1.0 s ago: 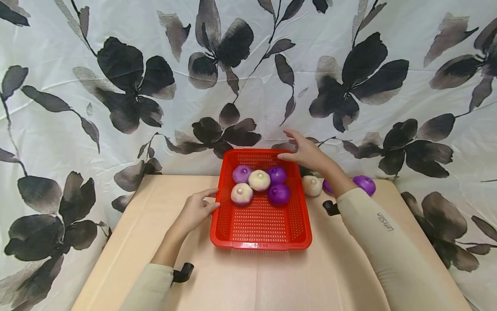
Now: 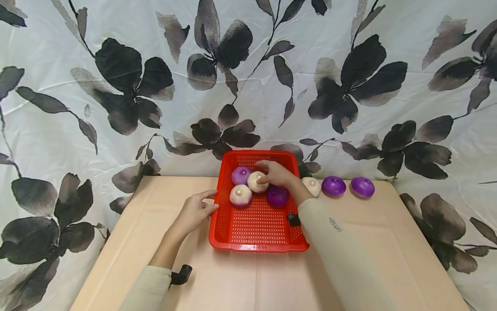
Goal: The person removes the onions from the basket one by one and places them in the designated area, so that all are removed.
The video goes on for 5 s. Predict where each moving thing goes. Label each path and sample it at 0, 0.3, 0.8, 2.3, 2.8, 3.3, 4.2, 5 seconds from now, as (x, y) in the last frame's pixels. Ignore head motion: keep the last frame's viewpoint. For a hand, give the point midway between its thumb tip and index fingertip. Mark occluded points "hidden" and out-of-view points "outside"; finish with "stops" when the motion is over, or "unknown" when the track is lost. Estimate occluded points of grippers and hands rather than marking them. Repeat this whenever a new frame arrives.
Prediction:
white onion: (258, 181) (257, 182) (258, 182) (293, 161) (317, 183) (320, 204) (316, 208) (315, 208)
right hand: (254, 173) (254, 177) (253, 181) (290, 159) (316, 182) (320, 203) (314, 207) (314, 207)

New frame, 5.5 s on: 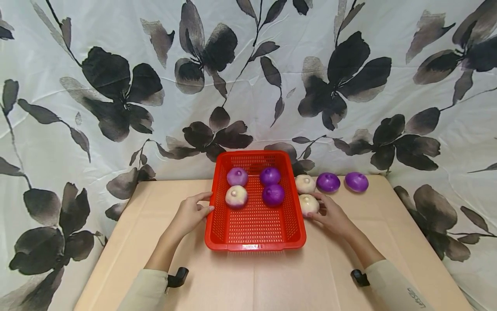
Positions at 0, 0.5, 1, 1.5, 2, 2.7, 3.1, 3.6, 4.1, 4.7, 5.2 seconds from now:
dark purple onion: (273, 195) (273, 195) (273, 195) (273, 195) (273, 195) (270, 194) (267, 197) (262, 201) (260, 203) (268, 191) (286, 181)
right hand: (309, 204) (309, 205) (312, 201) (303, 183) (273, 182) (260, 190) (261, 195) (256, 202) (254, 205) (261, 191) (281, 180)

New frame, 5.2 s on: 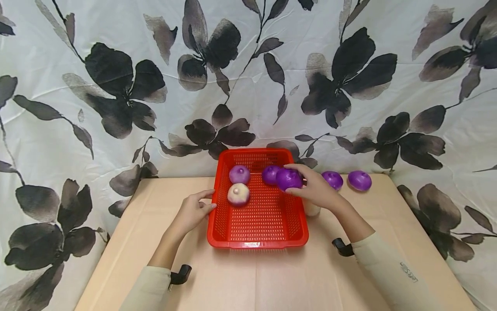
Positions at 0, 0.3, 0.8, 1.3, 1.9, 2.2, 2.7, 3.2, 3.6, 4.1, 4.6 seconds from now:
dark purple onion: (289, 180) (310, 177) (333, 185) (337, 197) (337, 203) stops
right hand: (284, 179) (306, 176) (330, 184) (334, 196) (335, 202) (336, 201) (335, 200) (335, 200) (338, 198) (333, 182) (298, 164)

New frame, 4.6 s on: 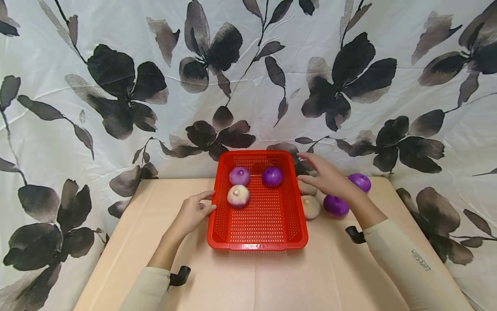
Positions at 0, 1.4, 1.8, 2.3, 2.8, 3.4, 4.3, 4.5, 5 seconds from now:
white and purple onion: (238, 196) (238, 196) (237, 197) (237, 200) (237, 202) (240, 191) (276, 176) (289, 176) (331, 183)
right hand: (298, 166) (237, 188) (236, 195) (234, 199) (233, 201) (236, 192) (273, 175) (288, 175) (331, 180)

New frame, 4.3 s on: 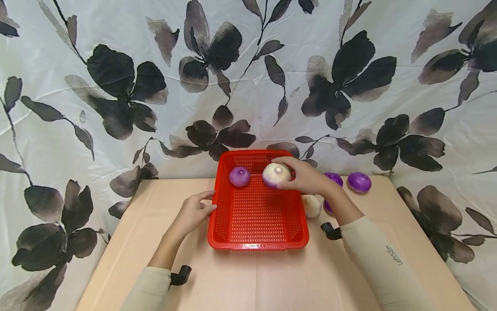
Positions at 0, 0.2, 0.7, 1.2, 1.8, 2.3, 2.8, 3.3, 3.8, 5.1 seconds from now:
white and purple onion: (276, 175) (290, 175) (332, 182) (363, 193) (370, 202) (368, 203) (367, 202) stops
right hand: (273, 174) (288, 174) (332, 179) (363, 190) (372, 199) (373, 200) (372, 199) (371, 199) (372, 198) (297, 156)

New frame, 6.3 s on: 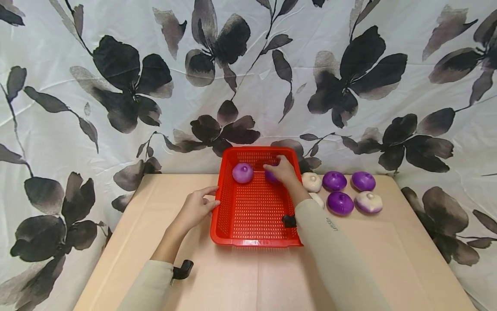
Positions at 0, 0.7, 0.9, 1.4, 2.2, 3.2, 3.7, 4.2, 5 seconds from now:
dark purple onion: (273, 175) (267, 177) (267, 177) (266, 175) (279, 149) (315, 173) (329, 196) (327, 225) (324, 234)
right hand: (271, 162) (266, 170) (265, 171) (263, 171) (276, 145) (311, 168) (326, 195) (326, 224) (323, 232)

